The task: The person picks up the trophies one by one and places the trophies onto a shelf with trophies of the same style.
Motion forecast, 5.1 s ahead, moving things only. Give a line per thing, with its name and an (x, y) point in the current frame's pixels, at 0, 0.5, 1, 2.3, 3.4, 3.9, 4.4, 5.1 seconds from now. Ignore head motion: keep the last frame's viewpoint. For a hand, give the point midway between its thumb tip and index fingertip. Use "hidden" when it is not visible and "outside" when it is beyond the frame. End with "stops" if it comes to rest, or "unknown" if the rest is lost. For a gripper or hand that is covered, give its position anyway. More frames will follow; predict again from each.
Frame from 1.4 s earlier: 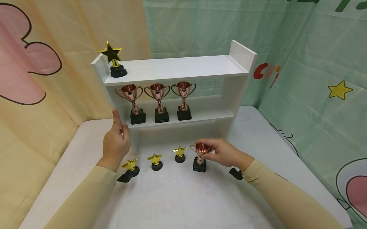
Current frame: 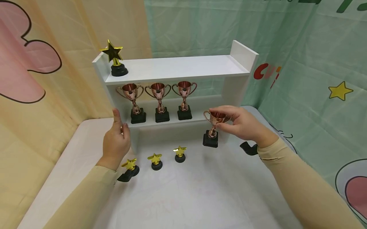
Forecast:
bronze cup trophy: (213, 128) (216, 114) (215, 104) (209, 100) stops
right hand: (213, 118) (215, 103) (215, 93) (207, 88) stops

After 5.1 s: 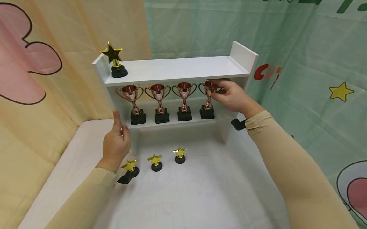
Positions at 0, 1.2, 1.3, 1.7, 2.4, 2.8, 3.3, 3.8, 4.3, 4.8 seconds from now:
left hand: (119, 117) (119, 117) (119, 117) (119, 117) (118, 117) (119, 119) (119, 124) (120, 134) (124, 145) (127, 149)
right hand: (208, 87) (246, 91) (245, 93) (241, 101) (235, 104) stops

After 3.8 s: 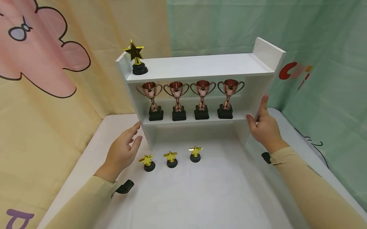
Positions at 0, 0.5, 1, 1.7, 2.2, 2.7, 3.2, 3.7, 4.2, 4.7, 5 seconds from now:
left hand: (138, 129) (142, 140) (144, 144) (148, 155) (147, 157) (146, 159) (147, 159) (147, 159) (145, 158) (143, 155) (144, 151)

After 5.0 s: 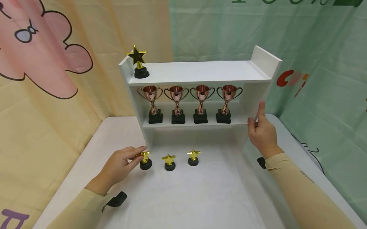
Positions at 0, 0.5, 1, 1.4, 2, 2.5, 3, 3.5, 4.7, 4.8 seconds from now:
gold star trophy: (145, 160) (151, 139) (157, 102) (160, 80) (162, 62) (164, 64) stops
left hand: (143, 154) (148, 131) (153, 92) (156, 66) (160, 46) (162, 47) stops

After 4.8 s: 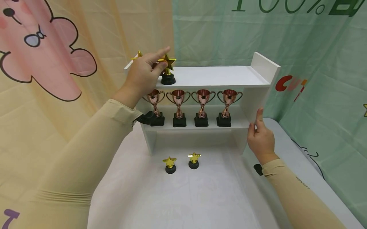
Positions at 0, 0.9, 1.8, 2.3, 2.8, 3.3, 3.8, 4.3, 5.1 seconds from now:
left hand: (168, 54) (163, 47) (166, 134) (168, 154) (169, 161) stops

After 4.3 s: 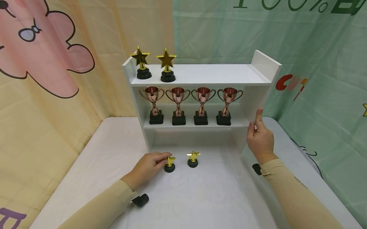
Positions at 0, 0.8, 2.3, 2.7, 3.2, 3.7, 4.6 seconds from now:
gold star trophy: (170, 163) (170, 164) (171, 152) (175, 141) (181, 116) (187, 90) (194, 65)
left hand: (168, 159) (168, 159) (169, 146) (173, 133) (179, 105) (186, 78) (195, 49)

